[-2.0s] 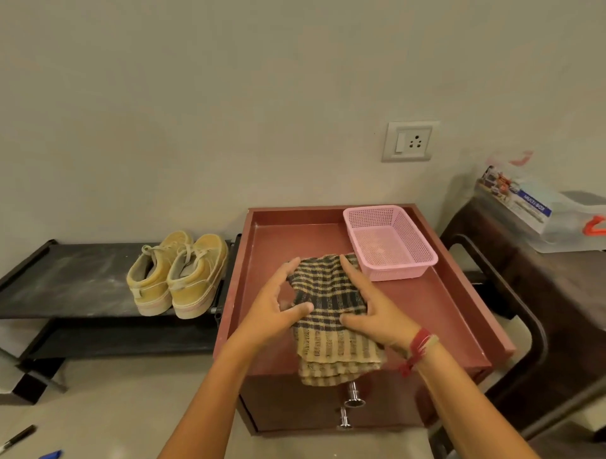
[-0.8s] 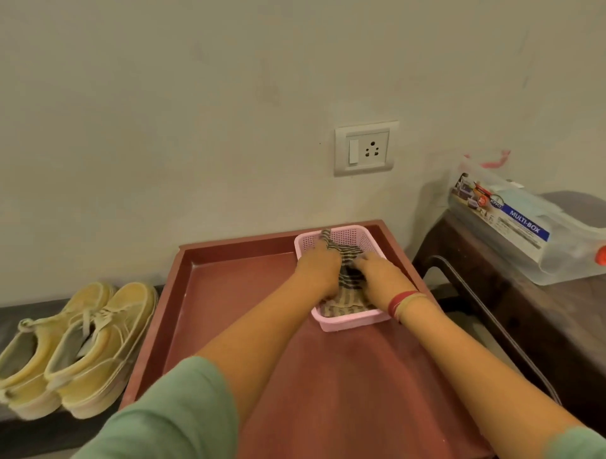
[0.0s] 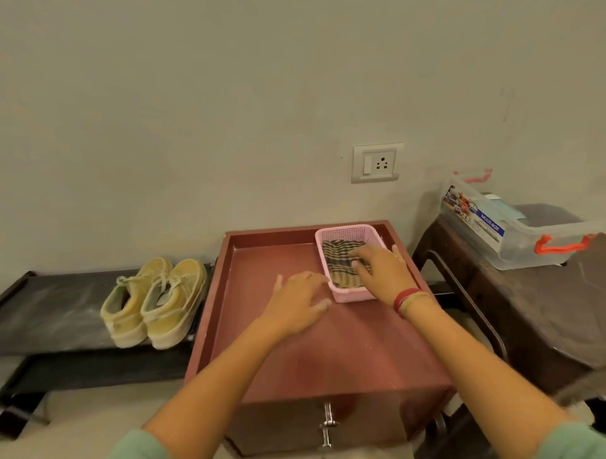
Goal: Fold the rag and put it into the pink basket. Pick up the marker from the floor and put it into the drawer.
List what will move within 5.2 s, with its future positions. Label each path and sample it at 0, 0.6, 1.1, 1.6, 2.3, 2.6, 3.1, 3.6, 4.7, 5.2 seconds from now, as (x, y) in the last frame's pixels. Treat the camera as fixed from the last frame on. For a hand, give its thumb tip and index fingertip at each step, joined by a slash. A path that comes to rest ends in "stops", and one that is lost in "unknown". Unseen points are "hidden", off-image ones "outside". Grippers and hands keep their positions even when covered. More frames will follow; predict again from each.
left hand: (329, 298)/(329, 277) (212, 385)/(218, 374) outside outside unknown
right hand: (355, 260)/(348, 253) (274, 347)/(262, 348) (266, 321)/(254, 330) (95, 346)/(95, 360) outside outside outside outside outside outside

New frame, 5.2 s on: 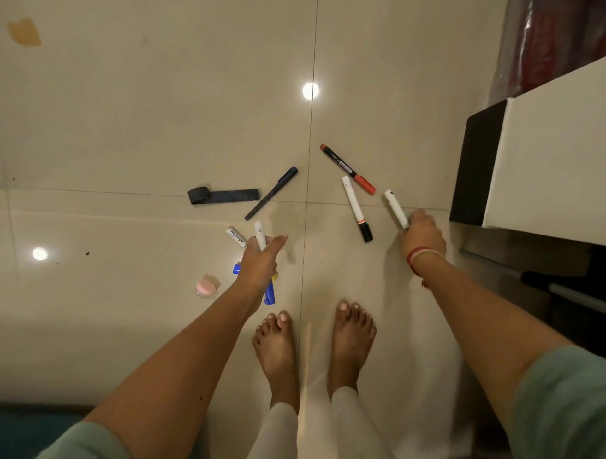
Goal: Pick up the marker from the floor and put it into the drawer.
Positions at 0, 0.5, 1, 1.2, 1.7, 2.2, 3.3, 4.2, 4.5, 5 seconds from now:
white marker with blue cap: (264, 263) (272, 244) (255, 273) (255, 276) (249, 269) (248, 277) hidden hidden hidden hidden
white marker with black cap: (401, 214) (276, 262) (249, 281) (244, 288) (235, 290) (235, 288) (204, 295) hidden hidden hidden
white marker with black cap and red band: (357, 208) (357, 208) (356, 200) (346, 209) (247, 283) (248, 283) (222, 290) hidden hidden hidden
black marker with red cap: (347, 169) (347, 169) (347, 169) (347, 169) (347, 169) (346, 163) (218, 290) hidden hidden hidden
left hand: (283, 232)/(276, 243) (291, 244)/(269, 238) (258, 270)/(251, 259) (260, 276)/(256, 257) (251, 259)/(249, 248) (262, 256)/(251, 258) (216, 275)/(211, 267) unknown
right hand: (409, 226)/(413, 219) (281, 288)/(282, 276) (352, 225)/(367, 211) (350, 227)/(355, 219) (245, 304)/(240, 287) (358, 184)/(368, 165) (295, 177)/(283, 157) unknown

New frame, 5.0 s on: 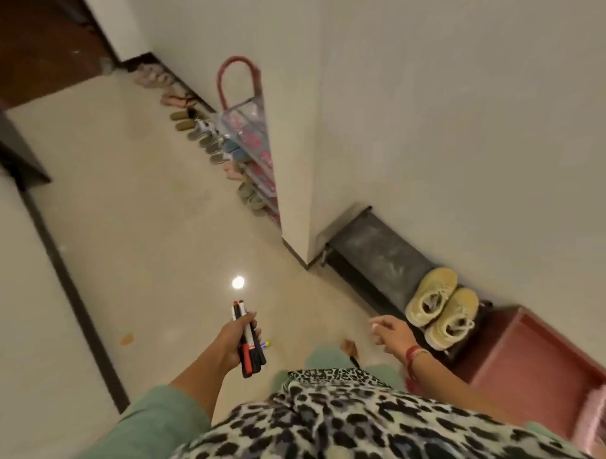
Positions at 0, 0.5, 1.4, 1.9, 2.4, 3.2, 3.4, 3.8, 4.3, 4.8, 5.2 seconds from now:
white marker with black cap: (240, 341) (336, 393) outside hidden hidden outside outside outside outside outside outside
white marker with black cap and red band: (250, 337) (440, 410) outside outside outside outside outside outside outside outside outside
black marker with red cap: (243, 339) (405, 387) outside outside outside outside outside outside outside outside outside
slim dark pen: (258, 341) (437, 409) outside outside outside outside outside outside outside outside outside
left hand: (257, 315)/(255, 322) (421, 370)/(421, 381) outside outside outside outside outside outside outside outside outside
right hand: (377, 330)/(371, 328) outside outside unknown

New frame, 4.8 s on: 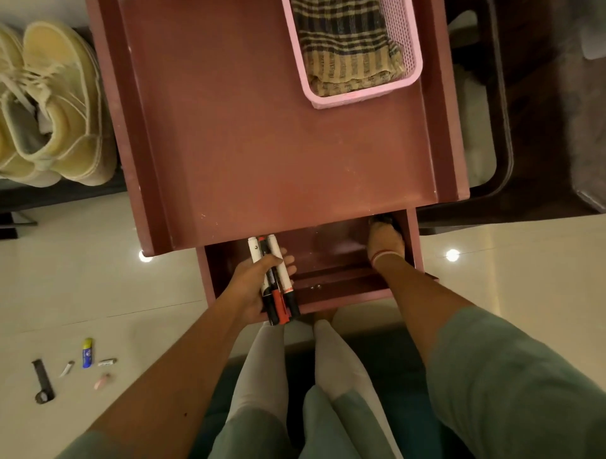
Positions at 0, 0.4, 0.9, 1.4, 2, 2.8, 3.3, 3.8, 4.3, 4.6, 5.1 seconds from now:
white marker with blue cap: hidden hidden (277, 278) (279, 273) (284, 278) (282, 270) (328, 257) (362, 233) stops
white marker with black cap: (263, 279) (266, 279) (267, 279) (272, 279) (277, 285) (278, 279) (285, 273) (274, 275) (286, 270) (338, 244) (338, 243)
white marker with black cap and red band: (284, 276) (289, 273) (352, 246) (370, 229) (375, 232) stops
black marker with red cap: (275, 281) (278, 281) (284, 278) (285, 270) (294, 284) (366, 231) stops
left hand: (281, 260)/(287, 251) (287, 255)/(289, 251) (290, 248)/(289, 253) (282, 253)/(284, 245) (292, 259)/(296, 254) (283, 259)/(288, 249) (289, 251)/(297, 246) (265, 253)/(282, 250) (294, 245)/(292, 244) (279, 239)/(278, 241) (247, 265)/(253, 259)
right hand: (379, 235)/(376, 229) (361, 240)/(367, 234) (346, 249)/(352, 240) (375, 228)/(382, 222) (295, 285)/(296, 272) (359, 229)/(368, 229) (328, 259)/(331, 257) (361, 233)/(372, 232) (281, 284)/(286, 278) (335, 246)/(341, 243) (334, 248)/(349, 253)

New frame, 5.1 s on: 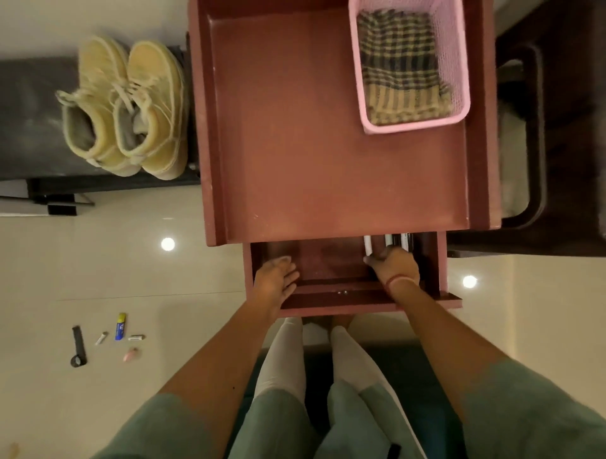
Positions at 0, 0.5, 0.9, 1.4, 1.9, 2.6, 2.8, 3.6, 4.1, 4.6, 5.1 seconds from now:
white marker with black cap: (369, 255) (385, 321) hidden hidden hidden hidden hidden hidden hidden hidden hidden
black strap: (79, 346) (79, 346) (79, 346) (79, 346) (79, 346) (79, 346) (79, 346) (69, 348) (108, 381) (163, 367) (133, 386)
small round pink container: (132, 355) (132, 355) (132, 355) (132, 355) (132, 355) (132, 355) (132, 355) (132, 355) (132, 355) (128, 360) (124, 382)
left hand: (286, 264)/(292, 260) (151, 342)/(164, 334) outside outside outside outside (48, 420)/(55, 415) (103, 375)/(100, 376) (97, 401)/(97, 395) (148, 373)/(150, 369) (110, 398)/(120, 381)
right hand: (365, 258)/(378, 265) (417, 328)/(418, 344) (209, 332)/(205, 345) outside outside outside outside (76, 339)/(75, 336) (95, 368)/(96, 366) (126, 362)/(127, 366) (120, 384)/(114, 395)

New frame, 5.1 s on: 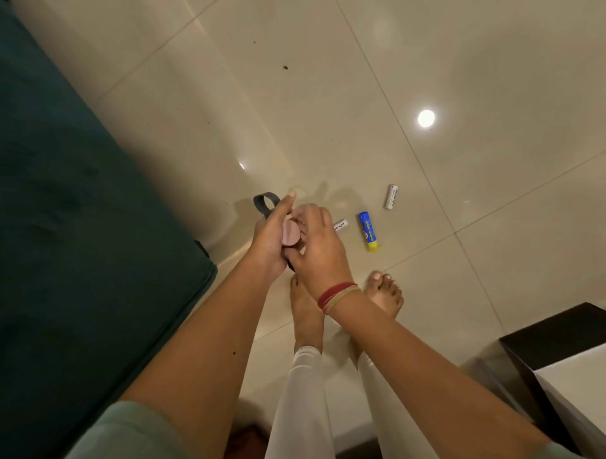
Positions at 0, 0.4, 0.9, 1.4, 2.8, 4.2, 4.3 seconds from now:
black strap: (276, 225) (281, 231) (294, 249) (310, 247) outside hidden hidden
small round pink container: (291, 232) (286, 235) (302, 255) (314, 256) (585, 349) hidden hidden
small white battery: (339, 226) (334, 229) (312, 234) (316, 237) (536, 257) hidden hidden
small white battery: (390, 197) (390, 197) (390, 197) (390, 197) outside hidden hidden
blue and yellow glue stick: (367, 231) (367, 231) (367, 231) (365, 227) (596, 261) hidden hidden
left hand: (300, 192)/(304, 212) (296, 195)/(294, 214) (322, 221)/(321, 229) (341, 235)/(335, 231) outside unknown
right hand: (288, 245)/(289, 218) (345, 227)/(334, 216) (312, 238)/(318, 234) (373, 244)/(372, 232) outside unknown

